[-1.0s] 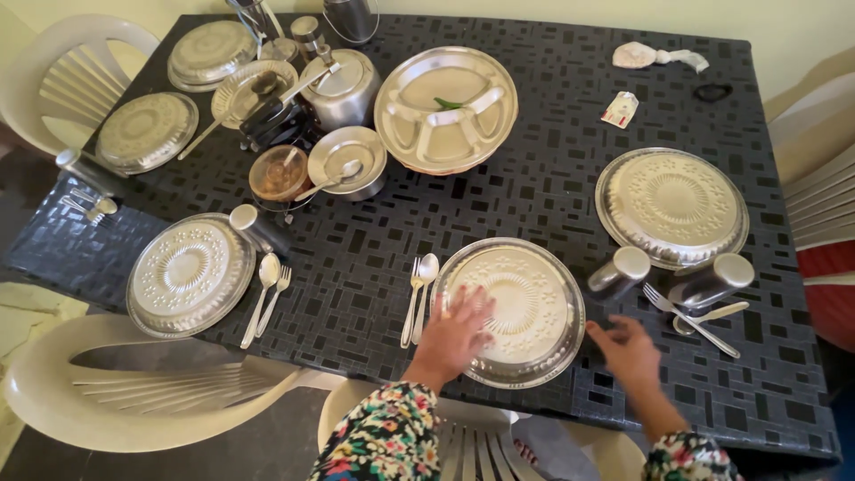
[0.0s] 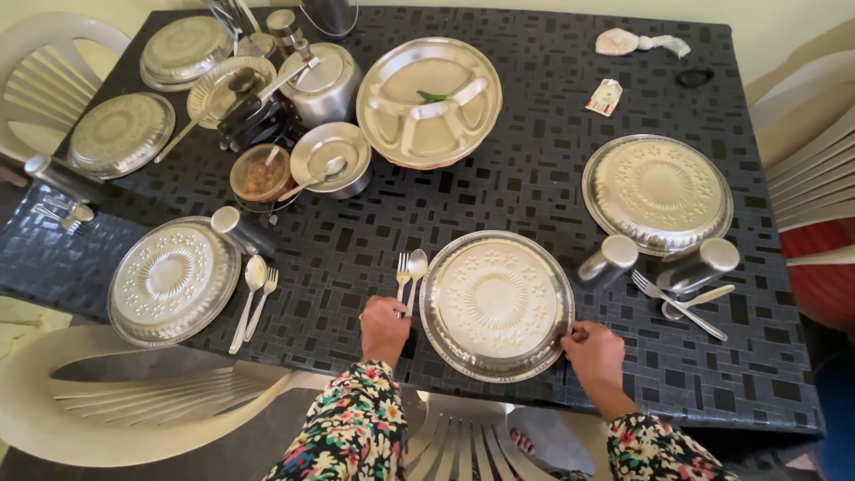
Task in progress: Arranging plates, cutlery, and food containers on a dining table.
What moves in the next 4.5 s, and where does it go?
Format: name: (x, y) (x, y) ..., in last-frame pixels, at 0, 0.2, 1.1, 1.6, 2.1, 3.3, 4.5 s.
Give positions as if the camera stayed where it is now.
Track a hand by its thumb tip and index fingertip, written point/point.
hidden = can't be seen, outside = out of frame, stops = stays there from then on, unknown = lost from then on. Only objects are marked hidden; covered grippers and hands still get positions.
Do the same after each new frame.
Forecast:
upturned embossed steel plate: (497, 306) (496, 309) (490, 312) (492, 309) (492, 309) (591, 295) (591, 295)
upturned steel tumbler: (608, 262) (608, 262) (608, 262) (617, 257) (592, 259) (726, 246) (726, 246)
left hand: (411, 318)/(404, 308) (408, 318)/(401, 315) (438, 285)/(429, 262) (484, 335)/(469, 265) (481, 337)/(470, 261) (828, 271)/(852, 220) (765, 230)/(725, 217)
right hand: (567, 338)/(573, 326) (564, 341)/(571, 330) (592, 304)/(628, 292) (586, 272)/(621, 258) (568, 278)/(607, 263) (729, 293)/(778, 248) (704, 249)/(690, 235)

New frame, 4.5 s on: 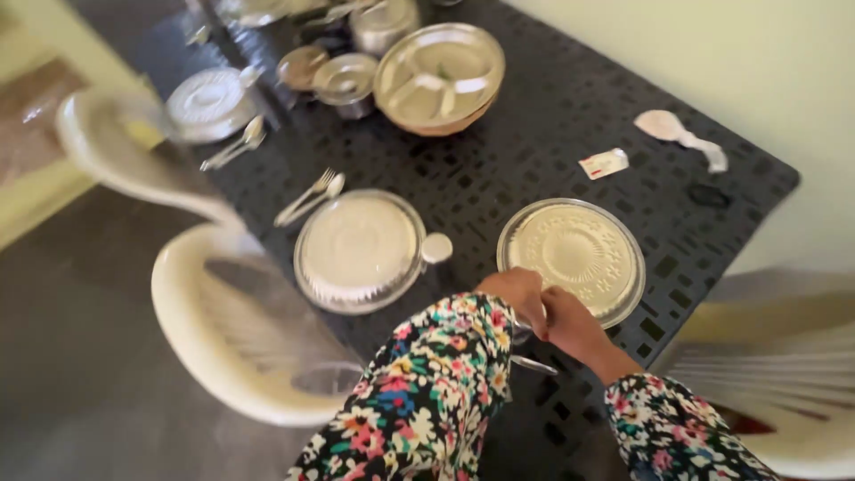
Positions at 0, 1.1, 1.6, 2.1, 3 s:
upturned embossed steel plate: (572, 262) (552, 223) (549, 242) (518, 248) (533, 265)
left hand: (559, 318)/(546, 291) (505, 273)/(501, 254) (490, 282)/(479, 265) (541, 273)/(488, 248) (549, 280)/(482, 268)
right hand: (538, 319)/(538, 303) (552, 281)/(526, 248) (541, 268)/(528, 237) (549, 240)/(558, 208) (574, 222)/(583, 222)

